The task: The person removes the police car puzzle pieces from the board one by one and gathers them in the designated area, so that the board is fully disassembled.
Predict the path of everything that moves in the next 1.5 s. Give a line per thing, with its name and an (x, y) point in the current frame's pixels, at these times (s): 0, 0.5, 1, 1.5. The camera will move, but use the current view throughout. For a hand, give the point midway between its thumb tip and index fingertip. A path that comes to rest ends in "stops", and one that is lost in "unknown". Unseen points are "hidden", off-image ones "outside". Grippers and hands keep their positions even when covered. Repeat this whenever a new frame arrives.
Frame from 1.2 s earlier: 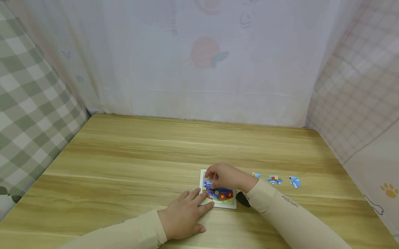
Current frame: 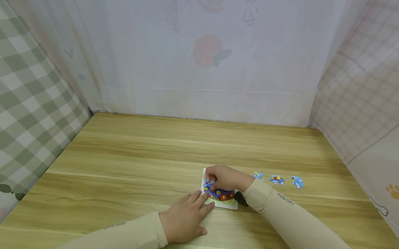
blue puzzle piece with small eye and yellow spot: (209, 185) (209, 184) (229, 169) (284, 164)
right hand: (214, 188) (214, 186) (235, 171) (286, 164)

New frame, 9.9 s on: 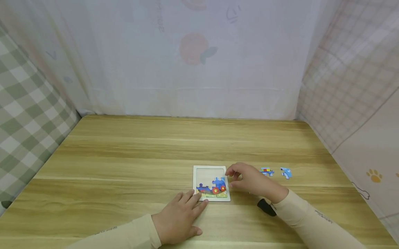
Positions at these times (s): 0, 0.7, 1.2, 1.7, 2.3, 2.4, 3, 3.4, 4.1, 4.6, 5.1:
right hand: (232, 183) (222, 186) (222, 185) (223, 184) (224, 184) (224, 185) (224, 184) (225, 185) (223, 186) stops

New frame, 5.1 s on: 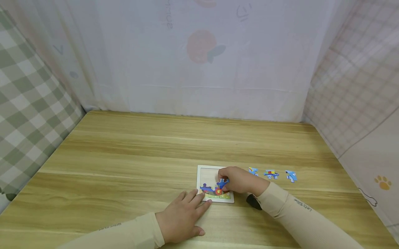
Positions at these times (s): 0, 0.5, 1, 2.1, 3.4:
blue puzzle piece with red corner: (223, 183) (236, 174) (262, 173) (295, 189) (298, 195)
right hand: (225, 189) (237, 180) (266, 180) (300, 192) (303, 198)

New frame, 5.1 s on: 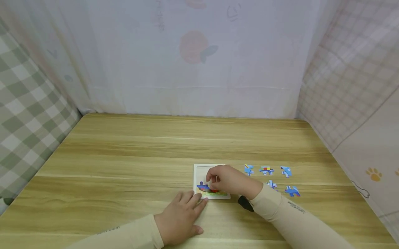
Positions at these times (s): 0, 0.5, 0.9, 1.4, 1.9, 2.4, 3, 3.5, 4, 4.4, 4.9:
left hand: (210, 218) (212, 219) (217, 221) stops
right hand: (213, 186) (209, 188) (209, 189) (208, 191) (208, 193) (207, 192) stops

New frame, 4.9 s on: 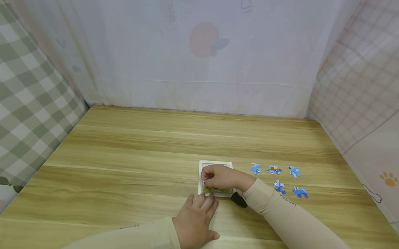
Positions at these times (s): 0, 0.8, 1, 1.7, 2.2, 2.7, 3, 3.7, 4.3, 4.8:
blue, red and yellow-green corner puzzle piece: (206, 185) (201, 179) (205, 175) (245, 176) (259, 200) (263, 205) (263, 205) (262, 206) hidden hidden
right hand: (210, 187) (207, 178) (210, 175) (249, 175) (263, 198) (266, 206) (266, 208) (235, 189) (217, 188) (217, 189)

